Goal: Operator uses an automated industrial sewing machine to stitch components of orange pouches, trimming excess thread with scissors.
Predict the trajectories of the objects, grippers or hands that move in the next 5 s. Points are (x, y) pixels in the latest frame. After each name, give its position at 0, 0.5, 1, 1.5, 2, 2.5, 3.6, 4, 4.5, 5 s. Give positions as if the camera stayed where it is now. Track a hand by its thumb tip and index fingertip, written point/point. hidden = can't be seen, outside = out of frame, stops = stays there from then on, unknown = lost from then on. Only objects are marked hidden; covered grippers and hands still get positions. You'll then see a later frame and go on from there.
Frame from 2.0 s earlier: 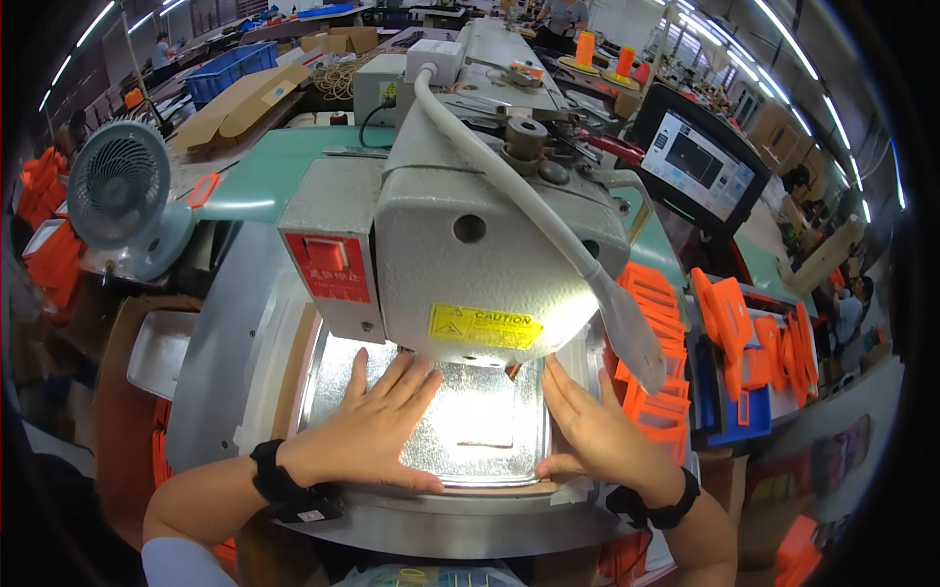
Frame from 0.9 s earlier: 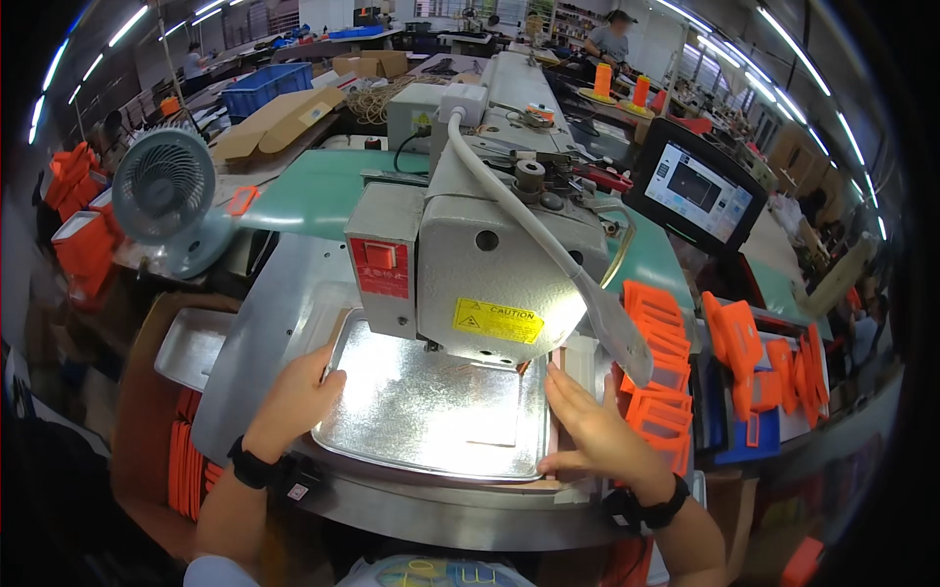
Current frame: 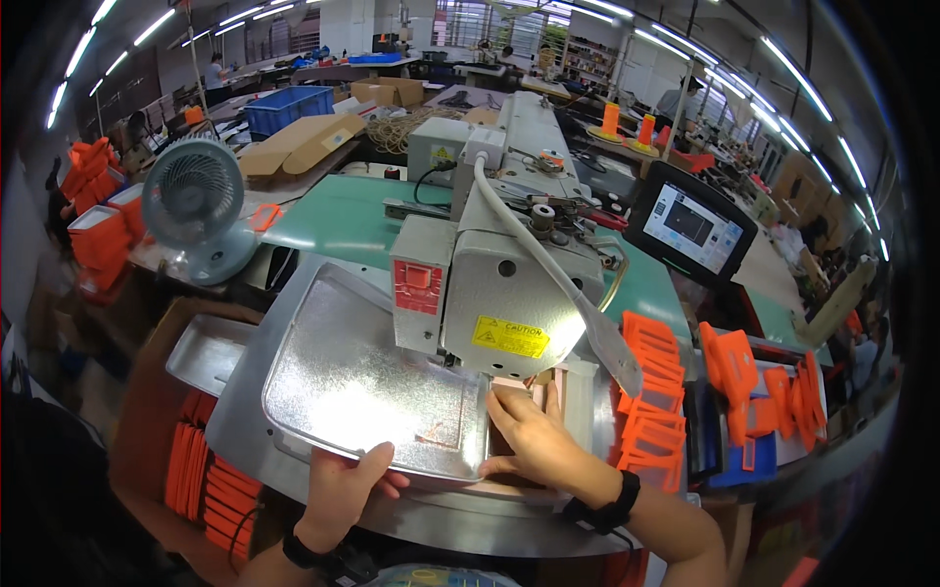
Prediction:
orange pouch shell with white cross and silver lining: (374, 379) (230, 353) (270, 324) (267, 322) (282, 323) (255, 364) (267, 357) (263, 325) (272, 329) (273, 341)
left hand: (386, 442)/(385, 429) (207, 413)/(203, 402) (241, 413)/(241, 396) (269, 397)/(267, 384) (259, 398)/(263, 380) (223, 451)/(233, 397) (232, 451)/(239, 396) (298, 440)/(298, 395) (293, 425)/(284, 387) (291, 433)/(286, 394)
right hand: (480, 469)/(494, 395) (442, 445)/(439, 406) (513, 419)/(511, 417) (538, 385)/(532, 396) (368, 419)/(353, 388) (370, 423)/(334, 365) (340, 430)/(343, 384) (343, 417)/(344, 371) (647, 209)/(631, 177) (606, 209)/(583, 191)

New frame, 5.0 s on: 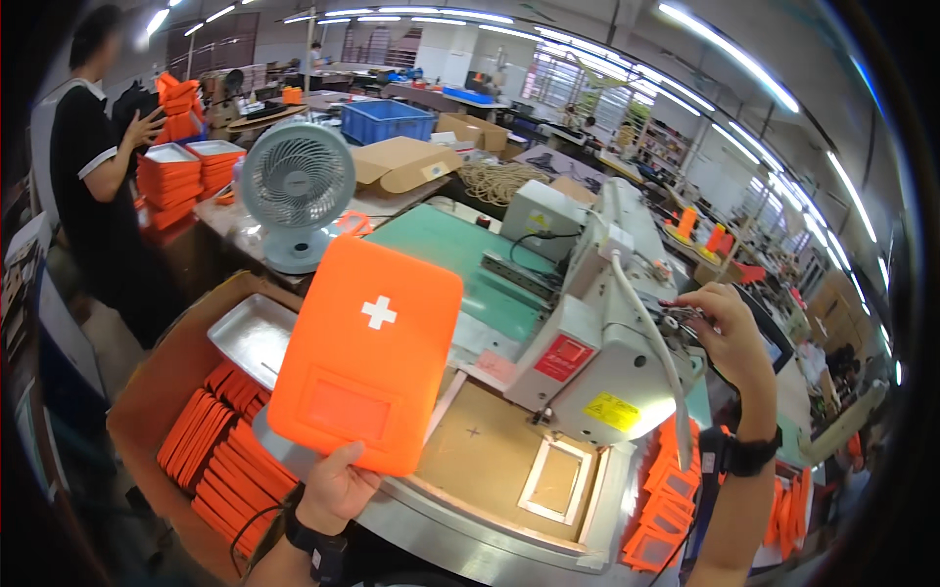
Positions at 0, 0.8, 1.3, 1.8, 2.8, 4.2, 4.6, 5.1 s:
red-handled thread snips: (681, 310) (441, 463) (452, 449) (447, 450) (447, 450) (448, 450) (440, 451) (440, 456)
right hand: (698, 322)/(685, 303) (439, 476)/(454, 459) (448, 464)/(466, 452) (453, 463)/(468, 453) (453, 463)/(467, 455) (448, 465)/(463, 454) (439, 467)/(457, 457) (439, 469)/(455, 464)

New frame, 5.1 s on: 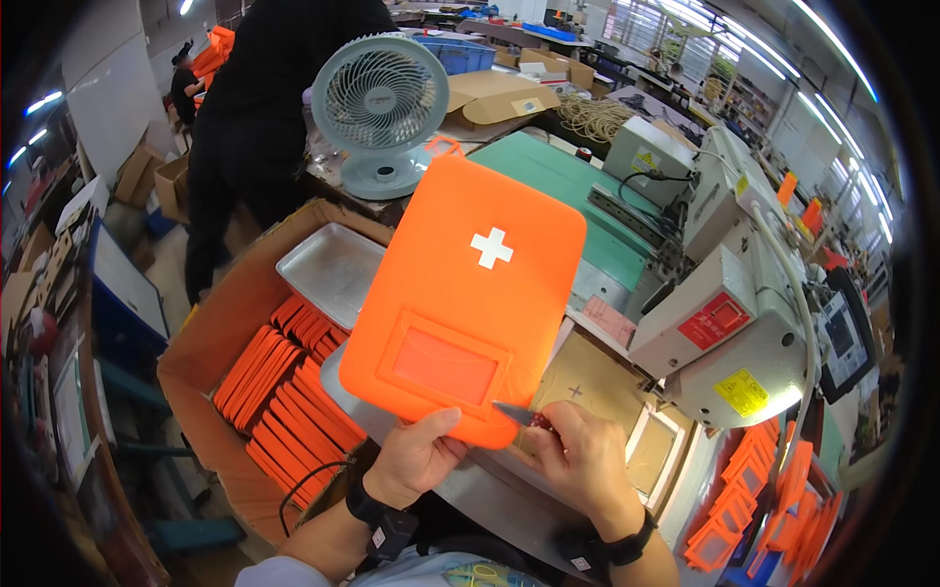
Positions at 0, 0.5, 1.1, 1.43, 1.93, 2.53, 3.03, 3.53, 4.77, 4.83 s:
red-handled thread snips: (530, 418) (544, 421) (543, 411) (546, 409) (551, 401) (532, 418) (535, 414) (534, 420) (537, 407) (545, 405)
left hand: (453, 416)/(453, 370) (451, 418)/(458, 372) (452, 411)/(455, 369) (452, 412)/(454, 368) (450, 408)/(455, 368) (459, 413)/(459, 371) (474, 429)/(474, 388) (474, 434)/(476, 391) (453, 415)/(457, 367) (452, 414)/(456, 366)
right hand: (527, 434)/(547, 429) (550, 435)/(560, 428) (541, 430)/(556, 418) (541, 431)/(560, 416) (549, 423)/(568, 414) (535, 434)/(556, 431) (511, 423)/(519, 416) (514, 426)/(522, 424) (517, 424)/(542, 397) (520, 421)/(545, 395)

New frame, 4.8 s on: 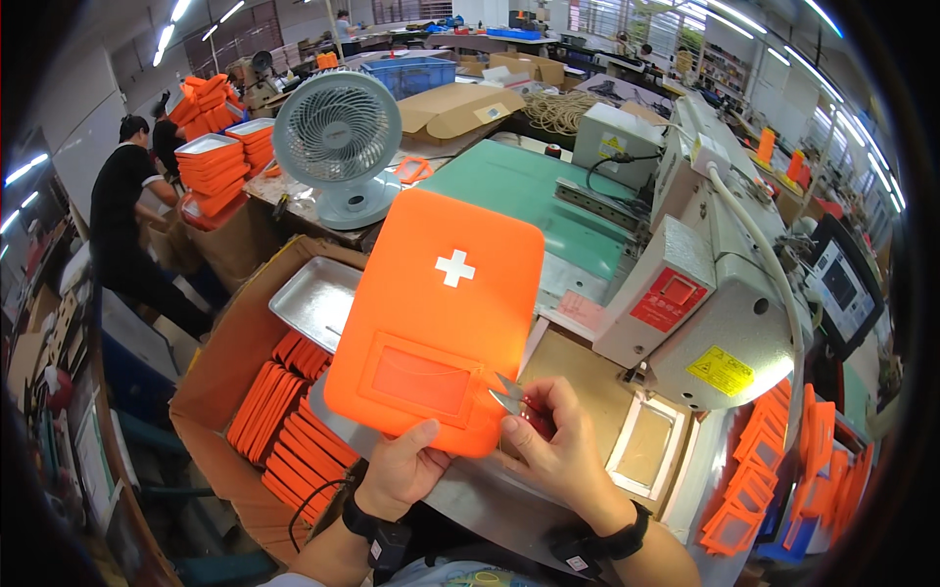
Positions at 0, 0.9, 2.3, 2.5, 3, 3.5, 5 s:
orange pouch shell with white cross and silver lining: (438, 320) (411, 340) (401, 317) (405, 317) (418, 315) (425, 315) (413, 320)
red-handled thread snips: (523, 406) (601, 395) (507, 473) (507, 470) (491, 477) (518, 422) (769, 250)
left hand: (431, 424)/(433, 379) (478, 430)/(470, 380) (411, 422)/(428, 380) (418, 422)/(432, 382) (424, 432)/(437, 388) (430, 436)/(436, 385) (433, 428)/(439, 378)
right hand: (498, 425)/(523, 397) (546, 408)/(536, 401) (522, 454)/(473, 418) (521, 453)/(479, 410) (500, 462)/(476, 426) (496, 436)/(522, 409) (794, 262)/(772, 237)

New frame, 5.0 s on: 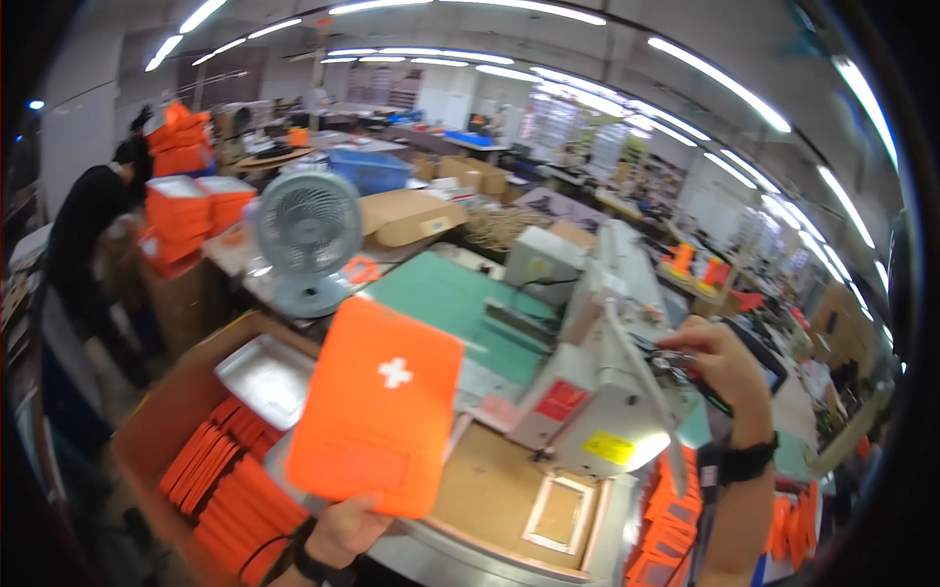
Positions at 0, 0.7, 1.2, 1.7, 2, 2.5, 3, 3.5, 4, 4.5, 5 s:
orange pouch shell with white cross and silver lining: (378, 406) (301, 428) (186, 369) (287, 380) stops
orange-framed clear window patch: hidden hidden hidden hidden hidden (656, 580) (656, 580) (656, 580) (652, 581) (645, 558) (572, 516)
left hand: (382, 496)/(387, 456) (333, 498)/(324, 460) (229, 400)/(229, 372) (307, 421)/(303, 384) (280, 429)/(287, 408) (313, 439)/(336, 427) (520, 552)/(552, 531) (457, 459)/(476, 438) (522, 514)/(535, 509) (505, 513)/(526, 504) (508, 517)/(526, 506)

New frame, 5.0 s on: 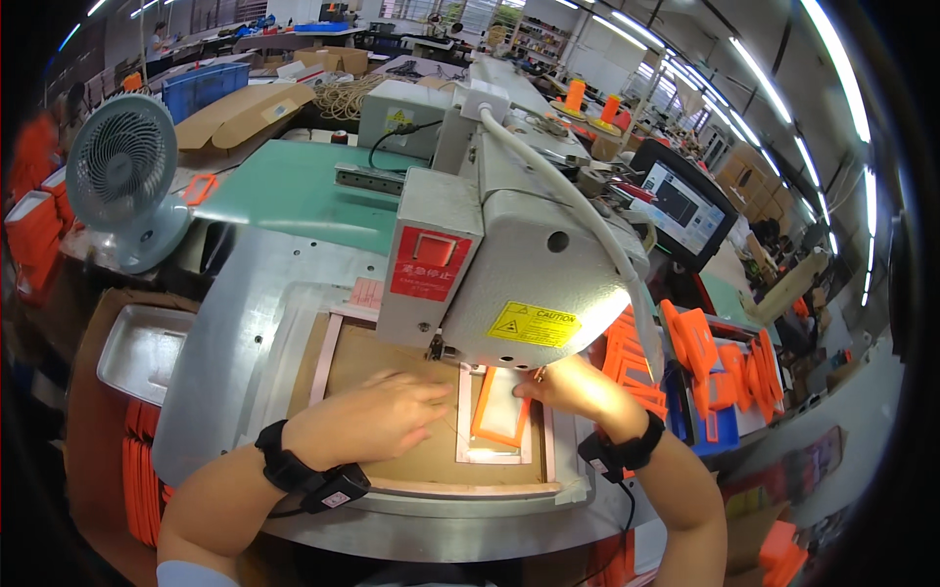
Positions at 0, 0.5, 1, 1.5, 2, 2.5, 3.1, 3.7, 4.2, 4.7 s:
orange pouch shell with white cross and silver lining: (672, 530) (672, 530) (672, 530) (672, 530) (672, 530) (672, 530) (672, 530) (728, 507) (794, 470) (546, 529)
left hand: (425, 435)/(442, 412) (430, 442)/(447, 411) (451, 445)/(470, 396) (441, 447)/(472, 403) (432, 471)/(478, 454) (426, 459)/(469, 440) (403, 463)/(440, 431) (402, 464)/(444, 426) (415, 462)/(454, 429) outside/(409, 556)
right hand: (520, 393)/(505, 360) (507, 403)/(498, 385) (517, 415)/(511, 385) (512, 438)/(522, 400) (522, 443)/(516, 390) (509, 449)/(510, 405) (657, 571)/(669, 559) (697, 562)/(699, 561) (752, 562)/(754, 549) (627, 547)/(636, 530)

